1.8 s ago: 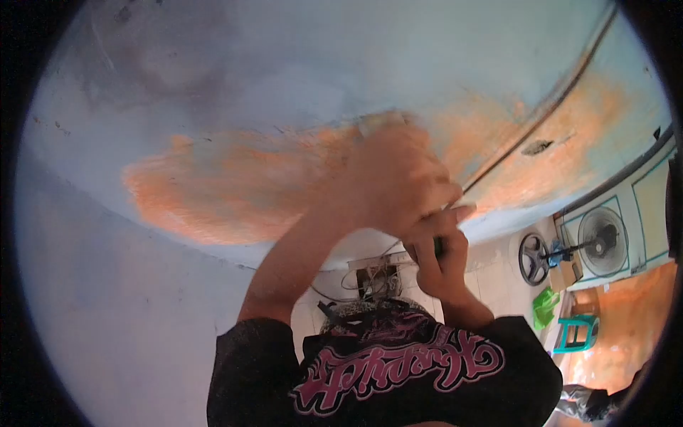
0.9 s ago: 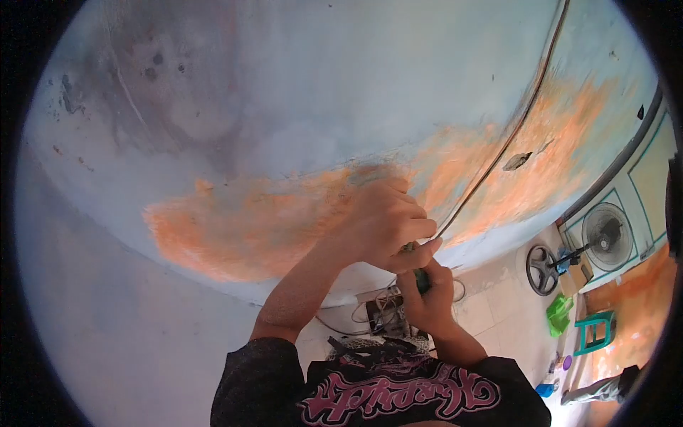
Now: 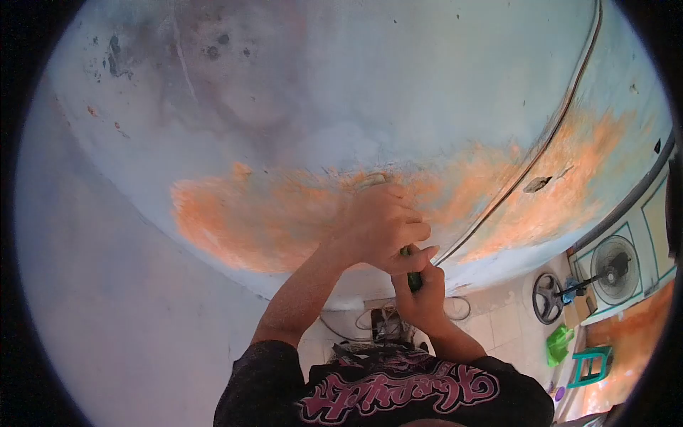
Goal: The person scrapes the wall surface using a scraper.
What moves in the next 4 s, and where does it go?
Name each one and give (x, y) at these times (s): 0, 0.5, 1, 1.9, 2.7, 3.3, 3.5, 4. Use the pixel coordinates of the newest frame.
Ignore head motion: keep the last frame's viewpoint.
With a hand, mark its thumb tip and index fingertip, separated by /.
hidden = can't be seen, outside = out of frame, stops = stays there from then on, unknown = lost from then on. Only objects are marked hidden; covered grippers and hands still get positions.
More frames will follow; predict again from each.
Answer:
green-handled scraper: (399, 239) (386, 219) (388, 242) (377, 225) (377, 245) (374, 243) (369, 236) (365, 237)
left hand: (428, 245)/(404, 239) (420, 231)/(396, 226) (415, 251)/(387, 242) (412, 234)/(382, 230) (412, 253)/(385, 243) (397, 245)/(377, 242) (392, 240)/(373, 237) (394, 246)/(374, 240)
right hand: (393, 266)/(397, 257) (390, 248)/(388, 244) (382, 266)/(382, 264) (376, 252)/(378, 249) (371, 270)/(376, 257) (372, 273)/(378, 256) (369, 268)/(376, 253) (365, 266)/(374, 251)

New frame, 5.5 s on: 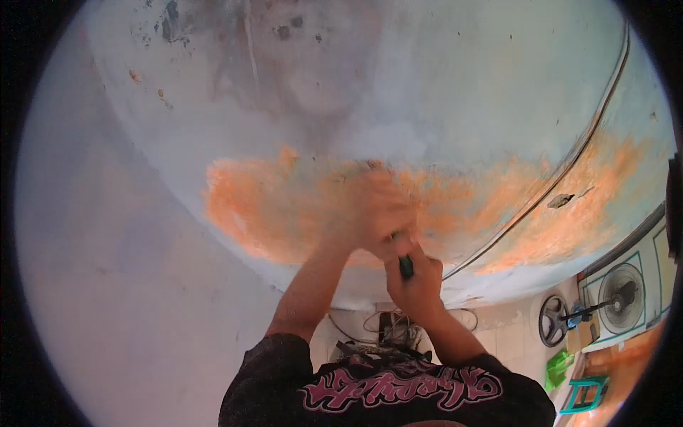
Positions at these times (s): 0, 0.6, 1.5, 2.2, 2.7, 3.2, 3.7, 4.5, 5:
green-handled scraper: (393, 226) (356, 227) (328, 221) (310, 219) (287, 207) (284, 212) (263, 209) (247, 216) (259, 220)
left hand: (412, 237)/(397, 229) (371, 226)/(357, 221) (341, 226)/(331, 219) (323, 221)/(314, 214) (296, 210)/(288, 201) (290, 214)/(283, 206) (262, 202)/(255, 198) (245, 211)/(246, 207) (258, 214)/(254, 210)
right hand: (387, 256)/(398, 232) (353, 256)/(363, 233) (325, 252)/(337, 235) (311, 251)/(321, 221) (297, 243)/(305, 208) (289, 244)/(298, 210) (273, 239)/(279, 207) (256, 244)/(263, 212) (268, 247)/(271, 215)

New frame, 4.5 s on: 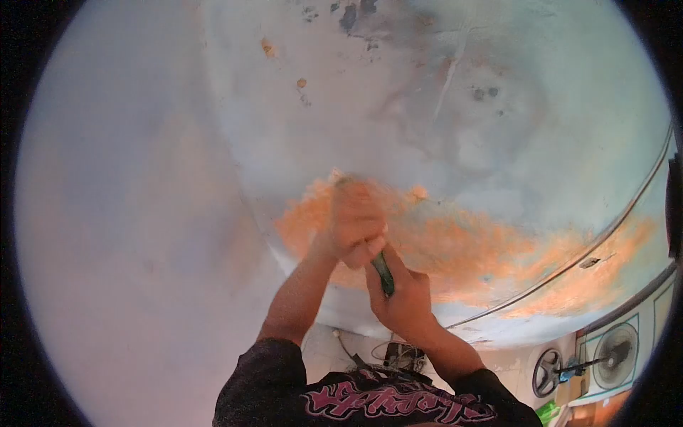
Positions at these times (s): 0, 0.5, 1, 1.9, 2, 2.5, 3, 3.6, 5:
green-handled scraper: (370, 241) (373, 246) (381, 239) (406, 250) (400, 244) (407, 252) (409, 234) (423, 244) (421, 249)
left hand: (388, 240)/(371, 232) (385, 242)/(372, 236) (397, 250)/(394, 231) (423, 254)/(408, 243) (415, 251)/(402, 239) (418, 250)/(411, 250) (419, 226)/(410, 225) (433, 236)/(428, 238) (447, 236)/(424, 241)
right hand: (368, 269)/(384, 240) (371, 273)/(380, 242) (380, 266)/(392, 236) (404, 275)/(417, 249) (398, 274)/(412, 247) (405, 283)/(412, 264) (402, 260)/(413, 225) (424, 268)/(429, 258) (417, 270)/(423, 254)

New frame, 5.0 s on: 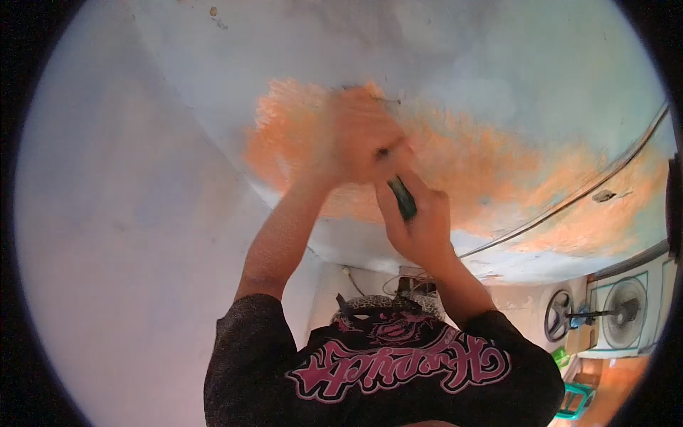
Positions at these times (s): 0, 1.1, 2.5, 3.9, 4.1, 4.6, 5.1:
green-handled scraper: (383, 158) (342, 134) (377, 150) (352, 140) (363, 167) (401, 165) (406, 186)
left hand: (412, 137)/(383, 146) (356, 108)/(351, 108) (411, 140)/(379, 139) (384, 127)/(346, 140) (397, 148)/(363, 158) (435, 154)/(403, 160) (444, 181)/(412, 179)
right hand: (383, 186)/(392, 166) (348, 167)/(360, 132) (378, 193)/(392, 167) (350, 177)/(360, 155) (362, 200)/(373, 185) (399, 186)/(404, 183) (392, 209)/(393, 209)

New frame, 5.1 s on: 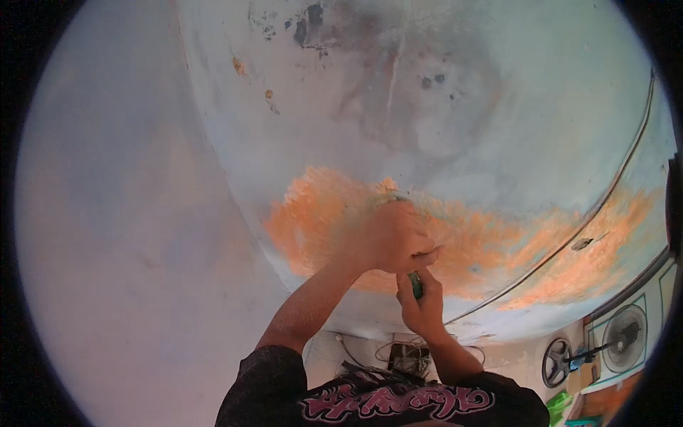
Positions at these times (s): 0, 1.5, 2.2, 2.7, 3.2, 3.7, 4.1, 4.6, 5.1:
green-handled scraper: (410, 254) (397, 238) (398, 235) (402, 227) (409, 245) (398, 230) (403, 239) (406, 226) (394, 247)
left hand: (440, 249)/(415, 249) (437, 250)/(401, 237) (437, 240)/(406, 233) (448, 231)/(408, 226) (442, 246)/(407, 243) (439, 233)/(402, 229) (441, 237)/(408, 234) (435, 232)/(410, 227) (430, 240)/(402, 240)
right hand: (398, 273)/(398, 273) (391, 272)/(397, 252) (400, 271)/(400, 249) (408, 252)/(401, 250) (407, 268)/(404, 265) (398, 259)/(398, 259) (399, 261)/(400, 265) (403, 251)/(404, 256) (390, 268)/(394, 267)

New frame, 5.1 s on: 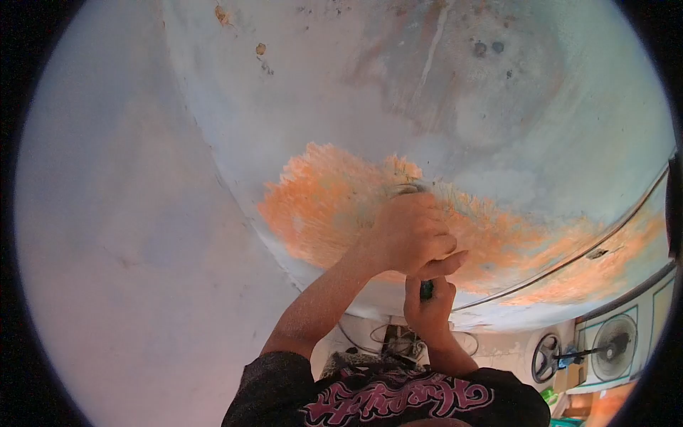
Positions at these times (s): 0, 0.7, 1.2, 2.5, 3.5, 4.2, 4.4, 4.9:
green-handled scraper: (420, 248) (421, 240) (412, 209) (338, 248) (321, 238) (324, 229) (315, 229) (296, 236)
left hand: (465, 246)/(432, 241) (459, 228)/(431, 232) (456, 209)/(421, 209) (371, 263)/(354, 246) (351, 238)/(340, 234) (340, 233)/(334, 229) (333, 235)/(326, 231) (311, 234)/(307, 230)
right hand: (412, 270)/(416, 269) (415, 260)/(421, 256) (413, 241)/(416, 237) (360, 260)/(349, 250) (333, 259)/(330, 261) (331, 259)/(334, 240) (326, 263)/(330, 242) (306, 261)/(312, 239)

